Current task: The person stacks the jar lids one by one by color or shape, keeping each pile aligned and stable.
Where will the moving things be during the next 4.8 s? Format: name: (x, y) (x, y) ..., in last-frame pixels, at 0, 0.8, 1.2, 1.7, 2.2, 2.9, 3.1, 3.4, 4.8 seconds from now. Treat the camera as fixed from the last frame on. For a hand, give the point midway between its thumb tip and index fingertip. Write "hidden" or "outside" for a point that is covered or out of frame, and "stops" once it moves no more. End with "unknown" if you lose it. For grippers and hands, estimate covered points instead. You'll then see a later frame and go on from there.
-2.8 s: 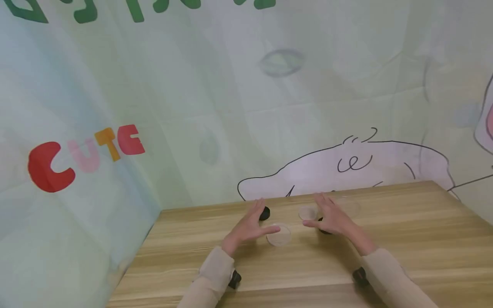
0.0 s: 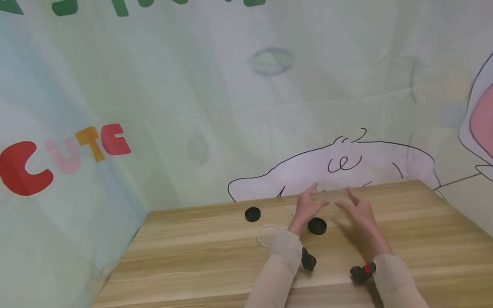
large clear lid: (333, 196) (289, 204) (256, 221) (241, 246) stops
medium translucent lid: (269, 236) (269, 236) (269, 236) (269, 236) (269, 236) (269, 236) (269, 236) (271, 233) (242, 238)
left hand: (312, 190) (274, 199) (245, 219) (229, 241) (229, 249) (240, 229) (251, 227) (260, 230) (230, 237)
right hand: (331, 191) (290, 199) (259, 220) (244, 242) (243, 247) (258, 221) (263, 220) (269, 227) (240, 234)

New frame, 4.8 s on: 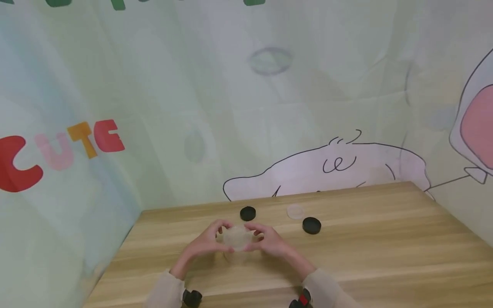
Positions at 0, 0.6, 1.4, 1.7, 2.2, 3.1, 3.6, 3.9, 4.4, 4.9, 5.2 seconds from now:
small frosted lid: (295, 211) (295, 211) (295, 211) (295, 211) (295, 211) (295, 211) (295, 211) (294, 210) (294, 211) (292, 202) (288, 196)
left hand: (225, 237) (224, 244) (226, 244) (227, 245) (227, 244) (278, 212) (277, 212) (280, 213) (281, 213) (278, 204) (275, 199)
right hand: (236, 234) (233, 241) (235, 240) (236, 240) (238, 239) (293, 205) (291, 209) (291, 209) (290, 209) (287, 201) (284, 197)

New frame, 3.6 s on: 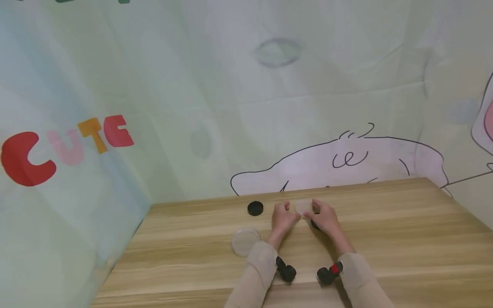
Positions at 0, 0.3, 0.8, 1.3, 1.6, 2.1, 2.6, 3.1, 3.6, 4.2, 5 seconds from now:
small frosted lid: (303, 207) (302, 206) (302, 207) (300, 198) (296, 193) (273, 200) (252, 222) (247, 233) (245, 238) stops
left hand: (285, 208) (288, 209) (288, 209) (286, 200) (283, 195) (260, 200) (240, 222) (235, 232) (233, 239) (233, 242) (234, 210)
right hand: (299, 205) (298, 205) (298, 205) (295, 197) (292, 193) (269, 198) (247, 220) (242, 230) (240, 235) (240, 237) (256, 205)

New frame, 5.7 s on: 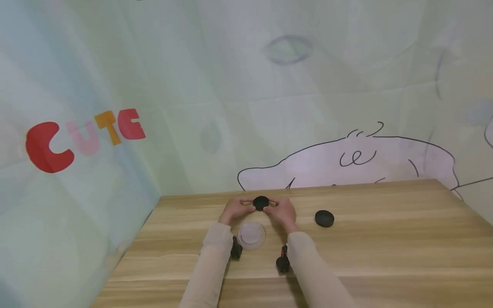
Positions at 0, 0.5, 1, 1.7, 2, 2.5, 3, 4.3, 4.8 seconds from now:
black lid: (261, 203) (269, 192) (291, 206) (300, 224) (300, 231) (301, 234) stops
left hand: (246, 203) (252, 195) (279, 207) (287, 227) (287, 232) (288, 236) (287, 236) (302, 218) (310, 216)
right hand: (256, 201) (266, 191) (289, 207) (296, 224) (297, 230) (297, 232) (297, 233) (316, 208) (316, 216)

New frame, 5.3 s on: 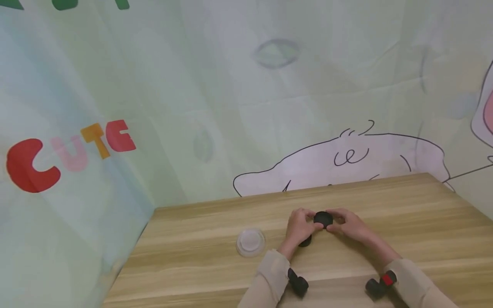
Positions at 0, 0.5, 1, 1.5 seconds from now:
black lid: (323, 220) (315, 211) (301, 227) (300, 234)
left hand: (309, 219) (300, 209) (289, 227) (289, 234)
right hand: (314, 218) (308, 212) (294, 226) (293, 232)

